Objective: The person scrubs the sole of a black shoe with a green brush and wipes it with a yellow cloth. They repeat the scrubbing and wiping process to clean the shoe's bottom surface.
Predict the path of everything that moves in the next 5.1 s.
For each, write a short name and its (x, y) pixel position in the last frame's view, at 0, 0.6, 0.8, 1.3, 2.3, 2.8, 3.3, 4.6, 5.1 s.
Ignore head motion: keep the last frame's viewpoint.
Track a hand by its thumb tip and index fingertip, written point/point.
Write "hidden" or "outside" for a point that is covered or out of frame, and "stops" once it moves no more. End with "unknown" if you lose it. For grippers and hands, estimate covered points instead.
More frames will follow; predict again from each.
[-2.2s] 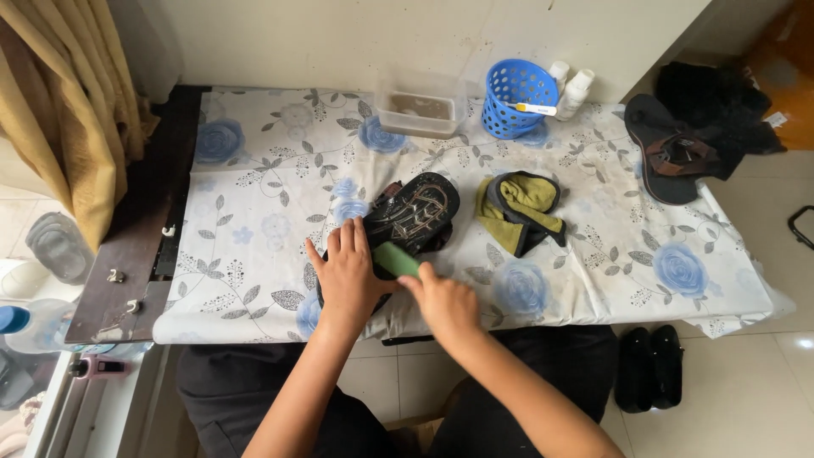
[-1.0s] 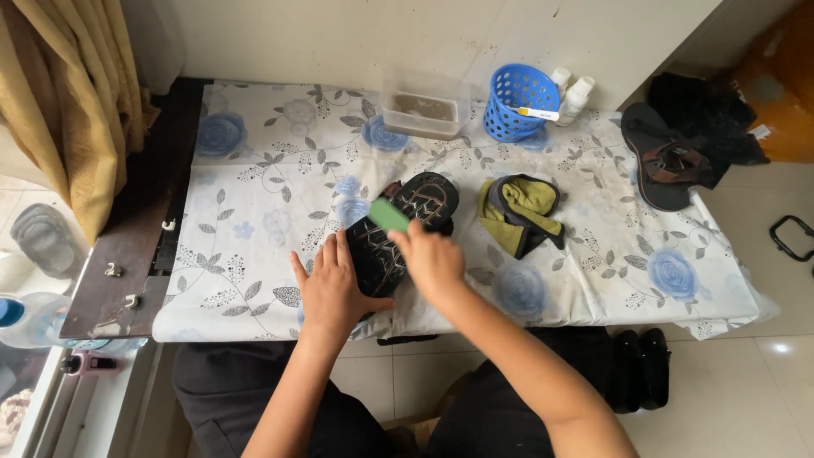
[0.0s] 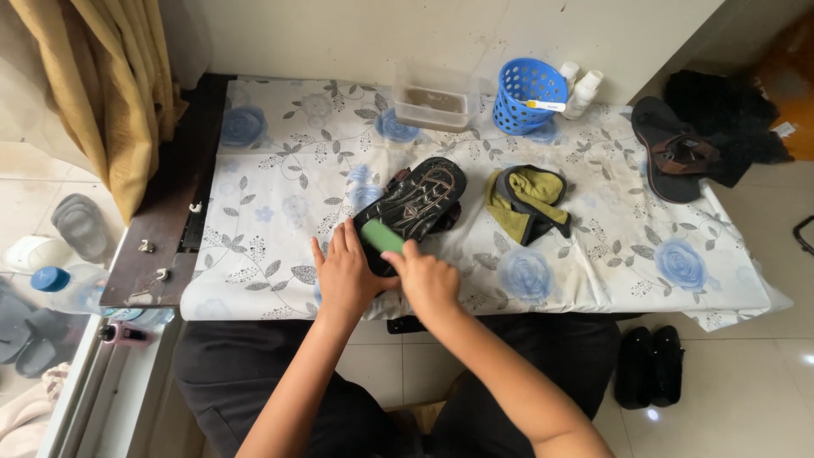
green scrub brush: (384, 238) (387, 197) (371, 220) (420, 228) (421, 239) (397, 254) (403, 229) (389, 262) (394, 237)
left hand: (399, 287)/(347, 222) (404, 286)/(338, 238) (401, 284)/(338, 239) (404, 280)/(338, 238) (411, 283)/(344, 237) (414, 274)/(343, 225) (415, 267)/(349, 223) (415, 275)/(345, 233) (413, 268)/(351, 237)
right hand: (381, 261)/(410, 258) (380, 214)/(406, 217) (366, 237)/(391, 235) (415, 247)/(440, 244) (428, 254)/(452, 247) (405, 271)/(433, 256) (411, 243)/(433, 237) (395, 282)/(424, 269) (401, 254)/(427, 243)

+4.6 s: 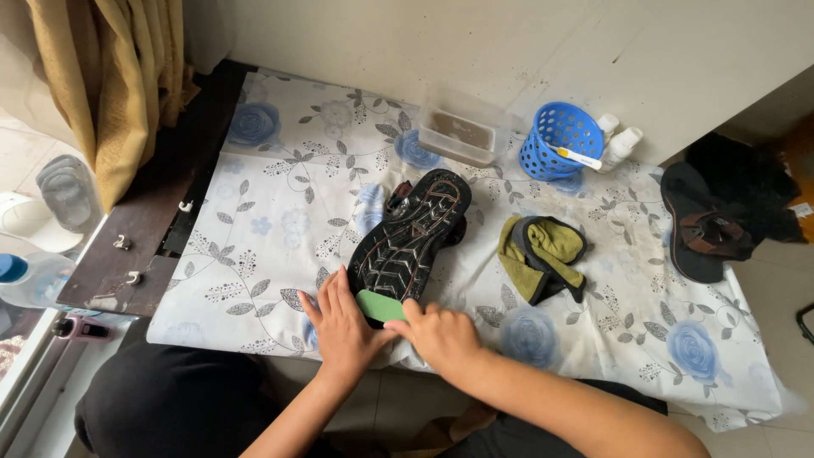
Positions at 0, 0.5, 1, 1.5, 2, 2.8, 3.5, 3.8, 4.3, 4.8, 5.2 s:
green scrub brush: (383, 307) (393, 278) (393, 249) (415, 211) (421, 206) (422, 251) (400, 299) (472, 205) (462, 205) (470, 196) (457, 204)
left hand: (409, 327)/(340, 269) (408, 317)/(346, 272) (409, 316)/(347, 276) (410, 316)/(347, 279) (404, 320)/(347, 271) (404, 326)/(350, 268) (408, 323)/(348, 256) stops
right hand: (386, 329)/(420, 321) (398, 299)/(428, 290) (396, 269)/(425, 264) (414, 229)/(445, 226) (417, 227)/(443, 227) (424, 272)/(454, 271) (409, 316)/(436, 306) (472, 223)/(499, 230) (462, 225)/(487, 232) (468, 215)/(494, 224) (453, 222)/(485, 228)

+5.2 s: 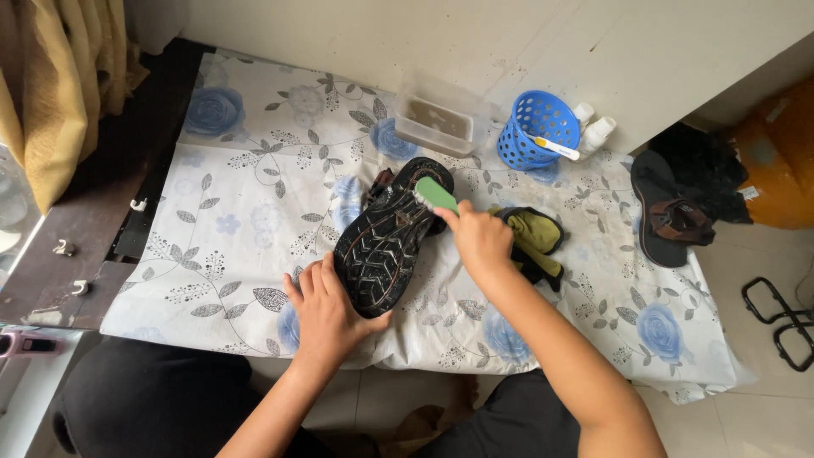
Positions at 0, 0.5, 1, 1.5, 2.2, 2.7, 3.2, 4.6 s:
green scrub brush: (438, 196) (450, 175) (430, 164) (441, 168) (449, 187) (436, 199) (429, 212) (385, 269)
right hand: (434, 215)/(467, 220) (448, 192)/(474, 203) (427, 178)/(454, 191) (437, 180)/(461, 198) (442, 208)/(464, 222) (431, 218)/(459, 228) (424, 231)/(455, 238) (388, 297)/(412, 301)

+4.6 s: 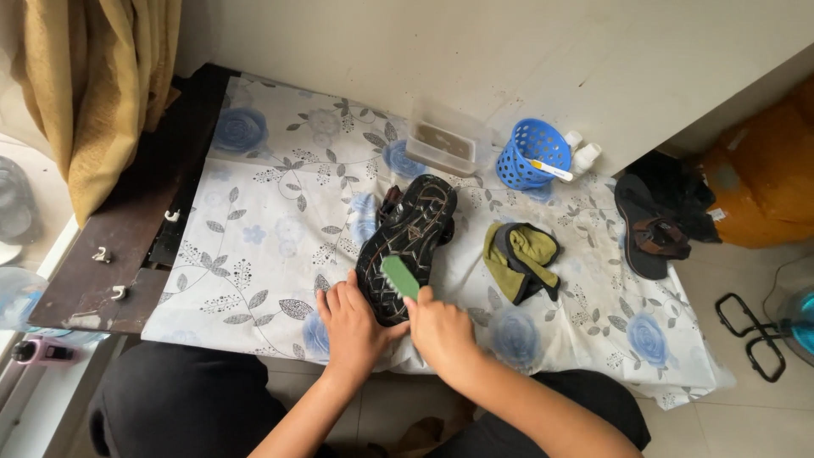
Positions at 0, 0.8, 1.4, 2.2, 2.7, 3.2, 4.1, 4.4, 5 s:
green scrub brush: (402, 277) (436, 239) (406, 285) (428, 254) (438, 249) (433, 255) (429, 290) (401, 268) (404, 284)
right hand: (406, 303)/(427, 307) (441, 254)/(459, 262) (414, 309)/(435, 307) (431, 270)/(458, 274) (434, 267)/(460, 273) (431, 274)/(464, 276) (444, 328)/(434, 283) (416, 304)/(397, 267) (422, 319)/(403, 286)

